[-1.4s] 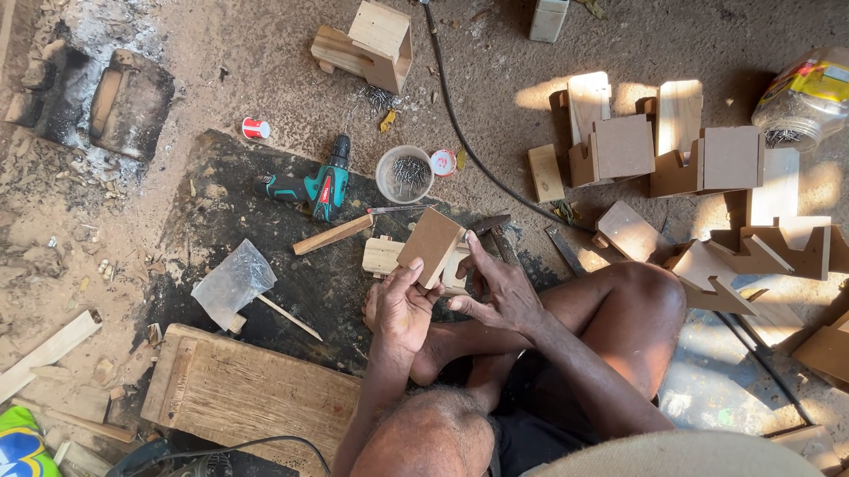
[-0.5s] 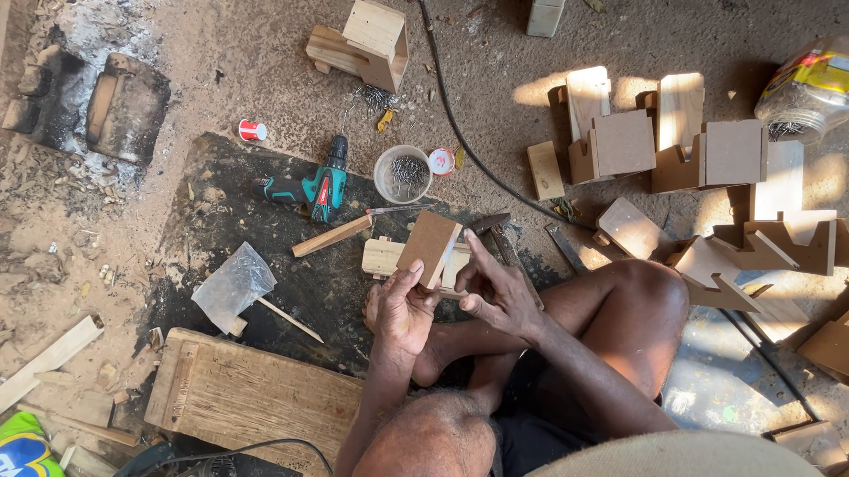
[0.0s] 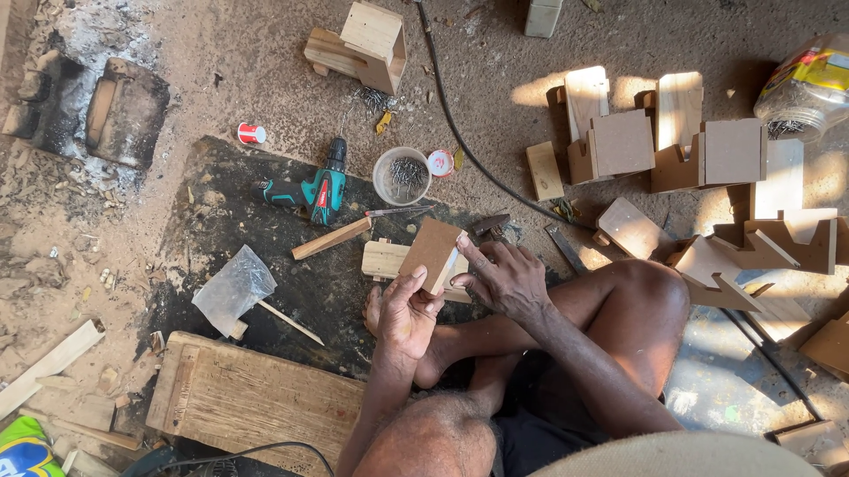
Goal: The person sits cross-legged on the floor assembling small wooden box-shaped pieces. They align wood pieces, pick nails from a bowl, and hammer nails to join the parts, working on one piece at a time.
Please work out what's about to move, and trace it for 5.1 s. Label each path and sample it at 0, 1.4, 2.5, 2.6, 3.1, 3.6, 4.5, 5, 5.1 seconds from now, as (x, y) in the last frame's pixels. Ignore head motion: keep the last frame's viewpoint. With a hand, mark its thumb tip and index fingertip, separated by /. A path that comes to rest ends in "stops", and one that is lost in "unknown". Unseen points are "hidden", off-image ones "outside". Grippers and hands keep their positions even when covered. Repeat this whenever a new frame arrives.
small brown rectangular MDF panel: (432, 254) (397, 260) (399, 261) (399, 260) (407, 249) (412, 248) (417, 248) (415, 252) (418, 257)
left hand: (414, 273)/(421, 267) (384, 277)/(389, 272) (384, 279)/(390, 272) (384, 277)/(390, 272) (387, 270)/(392, 269) (392, 269)/(403, 269) (397, 270)/(405, 270) (393, 266)/(404, 261) (395, 266)/(405, 258)
right hand: (457, 284)/(462, 238) (438, 190)/(441, 157) (440, 181)/(443, 161) (446, 179)/(447, 162) (469, 270)/(455, 230) (446, 296)/(419, 270) (456, 259)/(431, 250) (498, 267)/(534, 219) (496, 284)/(530, 238)

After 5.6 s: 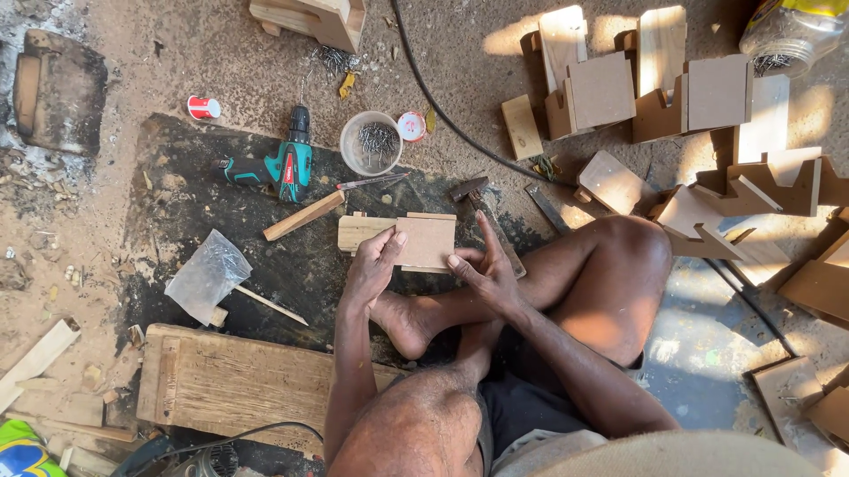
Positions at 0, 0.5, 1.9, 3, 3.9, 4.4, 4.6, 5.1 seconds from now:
small brown rectangular MDF panel: (424, 242) (424, 242) (425, 246) (420, 254) (430, 255) (427, 258) (427, 259) hidden
partly assembled wooden box with notched sides: (378, 233) (378, 233) (383, 230) (386, 210) (392, 215) (394, 215) (395, 214) (407, 213)
left hand: (403, 234)/(408, 229) (411, 246)/(401, 221) (411, 248)/(400, 224) (417, 269)/(401, 230) (419, 257)/(412, 247) (419, 260)/(408, 246) (413, 262)/(406, 243) (422, 265)/(416, 242)
right hand: (456, 263)/(485, 217) (452, 261)/(480, 216) (439, 282)/(469, 193) (443, 268)/(436, 220) (438, 239)/(457, 195) (432, 237)/(454, 196) (438, 235)/(456, 195) (439, 257)/(452, 201)

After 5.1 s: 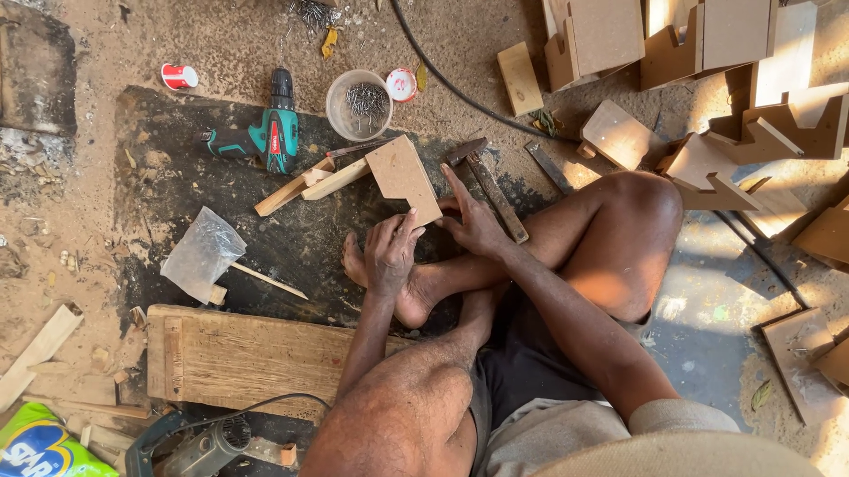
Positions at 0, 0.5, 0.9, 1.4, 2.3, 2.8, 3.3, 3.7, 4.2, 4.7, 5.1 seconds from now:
right hand: (437, 224)/(448, 163) (437, 223)/(444, 165) (435, 220)/(440, 164) (434, 220)/(435, 164) (442, 221)/(449, 161) (433, 215)/(467, 169) stops

